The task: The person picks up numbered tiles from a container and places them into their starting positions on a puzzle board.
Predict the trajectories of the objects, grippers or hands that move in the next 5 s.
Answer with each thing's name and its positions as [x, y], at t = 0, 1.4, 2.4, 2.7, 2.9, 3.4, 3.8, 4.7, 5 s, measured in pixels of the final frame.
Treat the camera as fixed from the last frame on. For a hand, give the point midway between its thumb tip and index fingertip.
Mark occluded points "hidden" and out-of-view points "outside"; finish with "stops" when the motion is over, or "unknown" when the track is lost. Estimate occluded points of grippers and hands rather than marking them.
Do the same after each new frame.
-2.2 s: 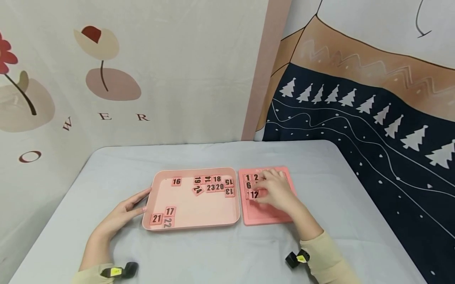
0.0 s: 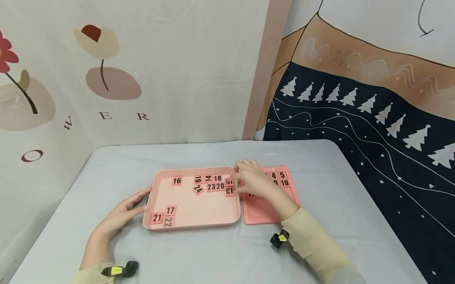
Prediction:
pink number 13 tile: [230, 191] [228, 193] [218, 178] [206, 178] [206, 178] [206, 178] [205, 179] [236, 184] [255, 189]
right hand: [224, 188] [222, 198] [231, 189] [223, 181] [213, 179] [201, 180] [200, 181] [232, 186] [251, 190]

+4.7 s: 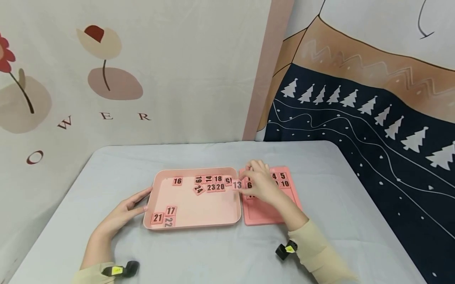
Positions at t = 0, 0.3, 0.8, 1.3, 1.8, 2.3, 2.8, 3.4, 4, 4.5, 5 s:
pink number 13 tile: [237, 185] [256, 189] [271, 193] [270, 193] hidden hidden hidden hidden hidden hidden hidden
pink number 14 tile: [208, 180] [208, 180] [208, 180] [208, 180] [208, 180] [208, 180] [208, 180] [208, 179] [208, 183] [211, 181] [227, 186]
right hand: [233, 187] [252, 190] [267, 194] [266, 195] [251, 187] [220, 176] [203, 175] [200, 179] [202, 183] [206, 182] [223, 186]

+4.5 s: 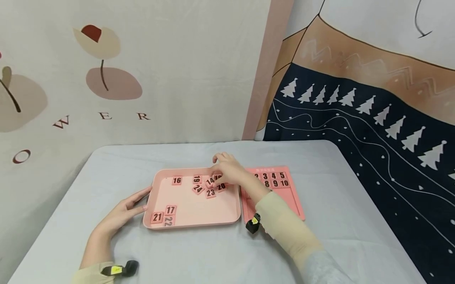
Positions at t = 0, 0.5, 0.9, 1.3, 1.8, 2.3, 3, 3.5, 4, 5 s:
pink number 14 tile: [210, 181] [226, 186] [248, 189] [268, 191] [279, 193] stops
right hand: [205, 181] [223, 186] [244, 191] [264, 193] [275, 195] [273, 193] [242, 190] [205, 198] [177, 211] [158, 217]

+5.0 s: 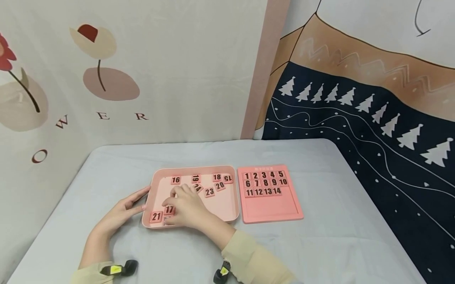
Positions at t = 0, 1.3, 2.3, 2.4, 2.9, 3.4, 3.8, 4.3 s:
pink number 15 tile: [227, 178] [227, 179] [227, 176] [227, 176] [229, 175] [253, 177] [273, 183] [287, 189]
right hand: [157, 215] [217, 179] [223, 181] [223, 181] [225, 180] [247, 183] [267, 189] [282, 196]

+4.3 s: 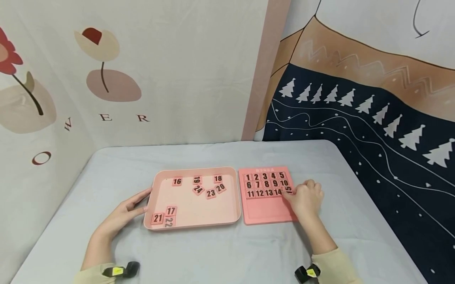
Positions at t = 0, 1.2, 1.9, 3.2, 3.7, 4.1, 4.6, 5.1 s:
right hand: [283, 197] [286, 193] [285, 196] [233, 184] [192, 181] [179, 181] [172, 182] [172, 184]

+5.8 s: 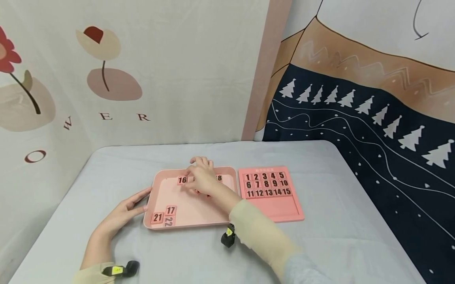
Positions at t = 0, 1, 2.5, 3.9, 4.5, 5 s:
pink number 16 tile: [183, 180] [226, 196] [251, 203] stops
right hand: [177, 182] [222, 198] [248, 205] [181, 206] [165, 210] [166, 210]

